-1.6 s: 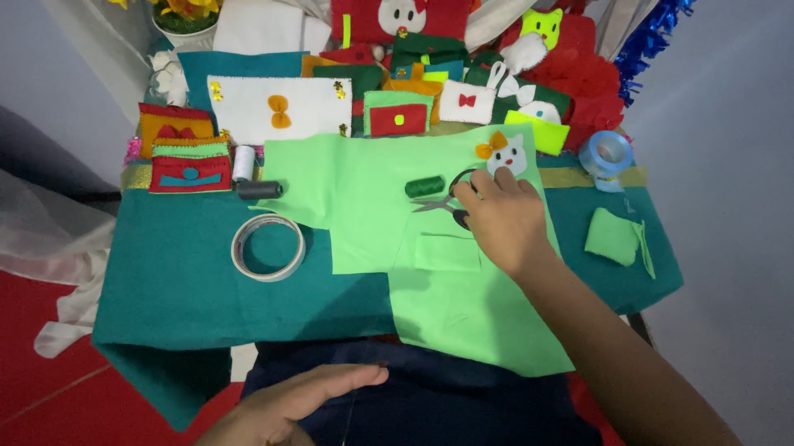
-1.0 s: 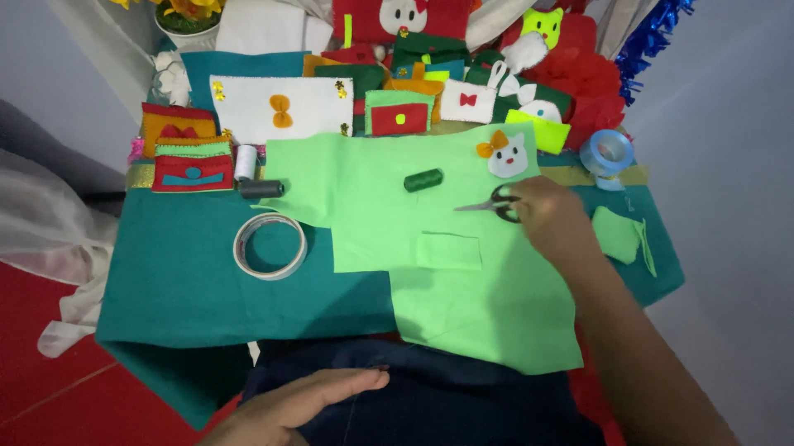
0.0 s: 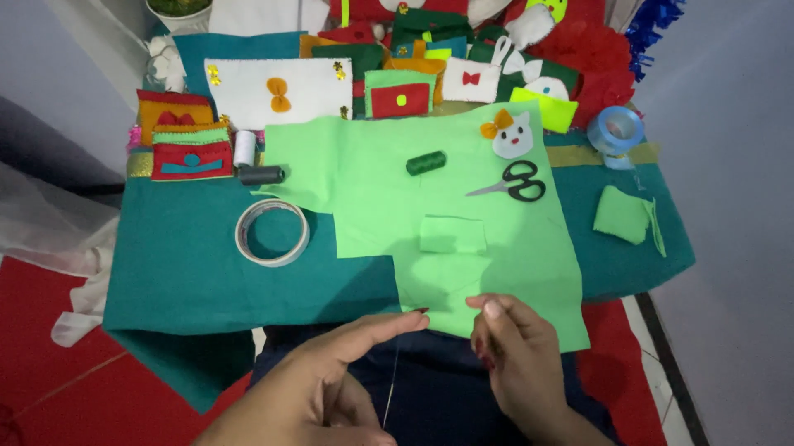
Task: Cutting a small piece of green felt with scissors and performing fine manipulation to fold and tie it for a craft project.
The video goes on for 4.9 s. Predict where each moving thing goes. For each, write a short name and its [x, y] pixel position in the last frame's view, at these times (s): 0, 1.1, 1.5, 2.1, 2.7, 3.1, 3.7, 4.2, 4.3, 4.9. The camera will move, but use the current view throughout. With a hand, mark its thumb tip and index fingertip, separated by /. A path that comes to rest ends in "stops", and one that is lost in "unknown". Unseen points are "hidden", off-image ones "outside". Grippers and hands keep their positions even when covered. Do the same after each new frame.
needle with green thread: [392, 384] [443, 332] [464, 327] [484, 318] [493, 321] [494, 335] [478, 336] [488, 325] stops
left hand: outside/[429, 321] [425, 436]/[442, 341] [444, 430]/[460, 355] [455, 422]/[479, 349] outside/[485, 395] [449, 347]/[440, 332] [483, 252]/[497, 293] [451, 257]/[458, 249] [439, 252]/[450, 245] [474, 281]/[486, 273]
right hand: [489, 302]/[466, 305] [536, 230]/[508, 235] [523, 218]/[488, 216] [539, 182]/[508, 168] [544, 169]/[515, 156] [547, 171]/[511, 156] [460, 291]/[456, 334] [466, 283]/[440, 289] [468, 274]/[447, 276] [482, 278]/[453, 241]

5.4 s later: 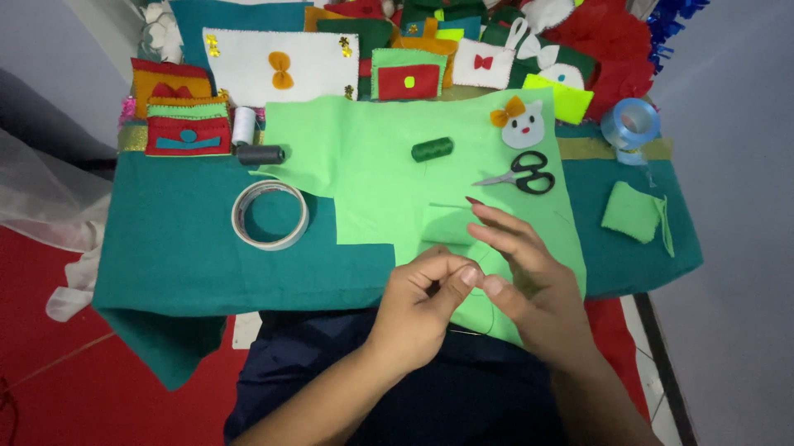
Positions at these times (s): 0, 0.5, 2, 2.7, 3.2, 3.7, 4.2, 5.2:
needle with green thread: [491, 310] [491, 305] [470, 289] [419, 258] stops
left hand: [475, 270]/[485, 284] [483, 280]/[476, 308] [451, 272]/[481, 299] [229, 222]/[245, 254] [168, 188]/[194, 199] [182, 184]/[206, 204] [173, 188]/[196, 213] [161, 190]/[182, 212]
right hand: [482, 278]/[470, 230] [483, 271]/[482, 271] [457, 269]/[460, 268] [496, 278]/[501, 295] [497, 285]/[495, 283] [508, 275]/[499, 289] [509, 274]/[501, 286] [504, 278]/[509, 281]

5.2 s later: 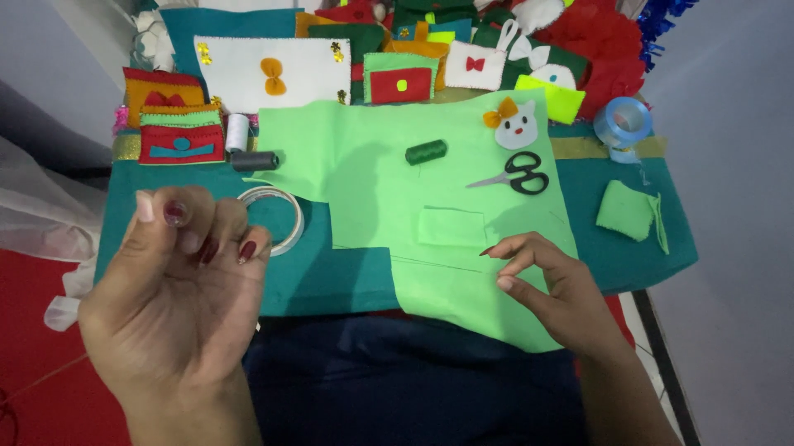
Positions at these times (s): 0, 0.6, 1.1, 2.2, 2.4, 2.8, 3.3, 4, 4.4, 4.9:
needle with green thread: [409, 258] [409, 258] [449, 280] [498, 287] [504, 271] [519, 275] [504, 252] [453, 304] [456, 298] [488, 308]
left hand: [151, 200]/[173, 221] [148, 202]/[166, 224] [381, 243]/[413, 268] [489, 299]/[493, 330] [481, 303]/[483, 333] [433, 329]/[433, 357] [429, 325]/[440, 352] [412, 331]/[416, 360] [367, 352]/[357, 364] [369, 371]/[373, 374]
right hand: [500, 279]/[505, 282] [500, 280]/[502, 285] [493, 283]/[488, 268] [508, 273]/[503, 270] [565, 231]/[568, 245] [696, 164]/[685, 183] [608, 187]/[625, 163] [507, 269]/[478, 280] [530, 251]/[504, 251] [546, 262]/[518, 260]

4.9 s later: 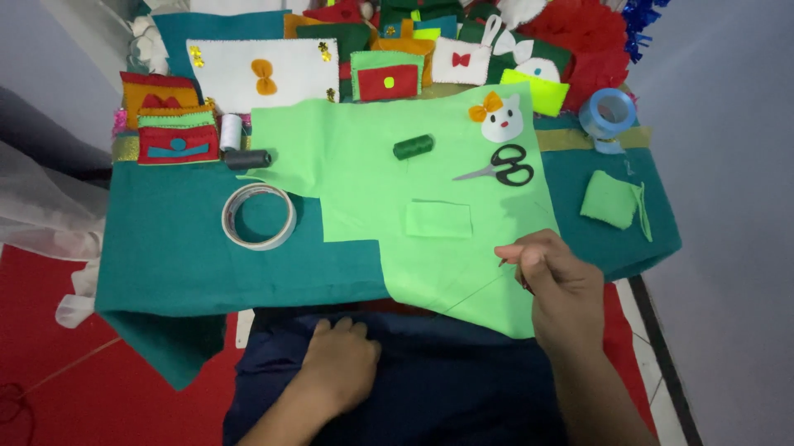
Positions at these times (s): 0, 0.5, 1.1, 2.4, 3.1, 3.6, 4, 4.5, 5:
needle with green thread: [471, 295] [490, 304] [494, 291] [494, 272] [484, 283] [492, 297] [497, 299] [493, 284] [478, 301]
left hand: [363, 360]/[368, 363] [400, 345]/[407, 339] [496, 286]/[516, 299] [486, 273]/[505, 286] [477, 276]/[490, 274] [481, 296]/[484, 292] [490, 302]/[489, 297] [486, 281]/[501, 285] [476, 311]/[474, 321]
right hand: [526, 249]/[500, 248] [539, 268]/[506, 267] [494, 278]/[463, 271] [507, 270]/[509, 264] [495, 282]/[489, 272] [502, 302]/[501, 297] [513, 301]/[503, 298] [501, 288]/[496, 287] [497, 306]/[489, 311]

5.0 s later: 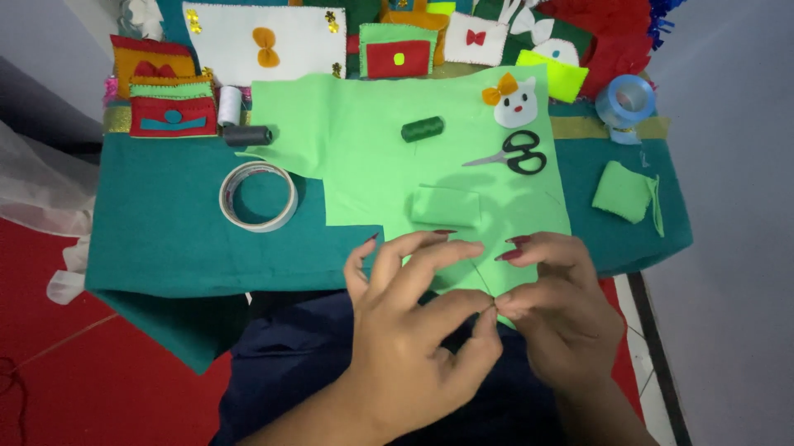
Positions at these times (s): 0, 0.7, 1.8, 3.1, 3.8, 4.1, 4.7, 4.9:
black-handled scissors: [505, 156] [505, 156] [505, 156] [505, 156] [505, 156] [505, 156] [569, 224] [551, 233]
needle with green thread: [491, 296] [505, 308] [517, 315] [483, 275] [471, 278] [451, 287] [458, 284] [477, 254]
left hand: [490, 307]/[488, 317] [496, 326]/[494, 336] [505, 304]/[515, 303] [465, 285]/[468, 307] [455, 275]/[463, 299] [444, 255]/[455, 282] [452, 251]/[462, 278] [464, 253]/[471, 279]
right hand: [510, 302]/[502, 306] [516, 321]/[529, 301] [521, 304]/[509, 313] [510, 276]/[494, 252] [561, 222]/[562, 225] [536, 158]/[536, 133] [560, 254]/[579, 242] [548, 254]/[561, 227]

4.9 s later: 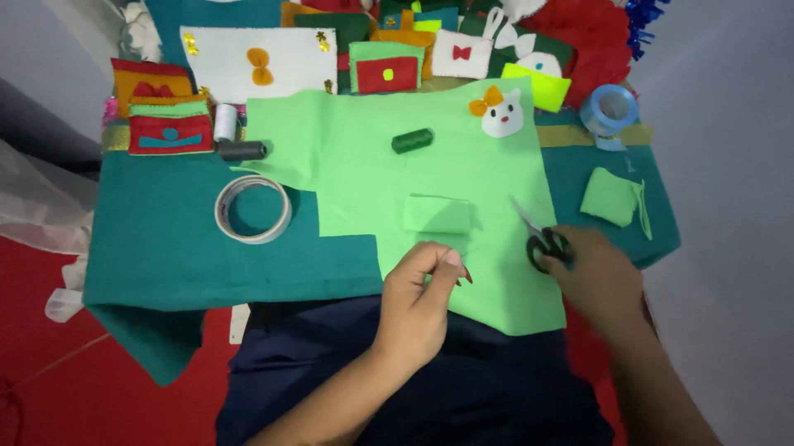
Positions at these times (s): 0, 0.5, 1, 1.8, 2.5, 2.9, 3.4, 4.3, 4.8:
black-handled scissors: [538, 235] [553, 232] [527, 263] [506, 288] [515, 305] [512, 309] [603, 212] [521, 152] [521, 152]
needle with green thread: [466, 258] [467, 246] [461, 249] [489, 253] [489, 249] [490, 254] [469, 239] [441, 172] [415, 174]
left hand: [454, 256]/[462, 282] [455, 245]/[465, 262] [451, 248]/[460, 270] [479, 252]/[486, 273] [480, 248]/[489, 270] [483, 253]/[491, 272] [461, 236]/[470, 257] [442, 155]/[447, 169] [414, 172]/[417, 196]
right hand: [539, 257]/[552, 231] [542, 253]/[571, 242] [526, 308]/[517, 290] [488, 326]/[493, 320] [520, 343]/[506, 344] [499, 337]/[514, 353] [586, 248]/[608, 239] [445, 176]/[442, 168] [420, 164]/[416, 170]

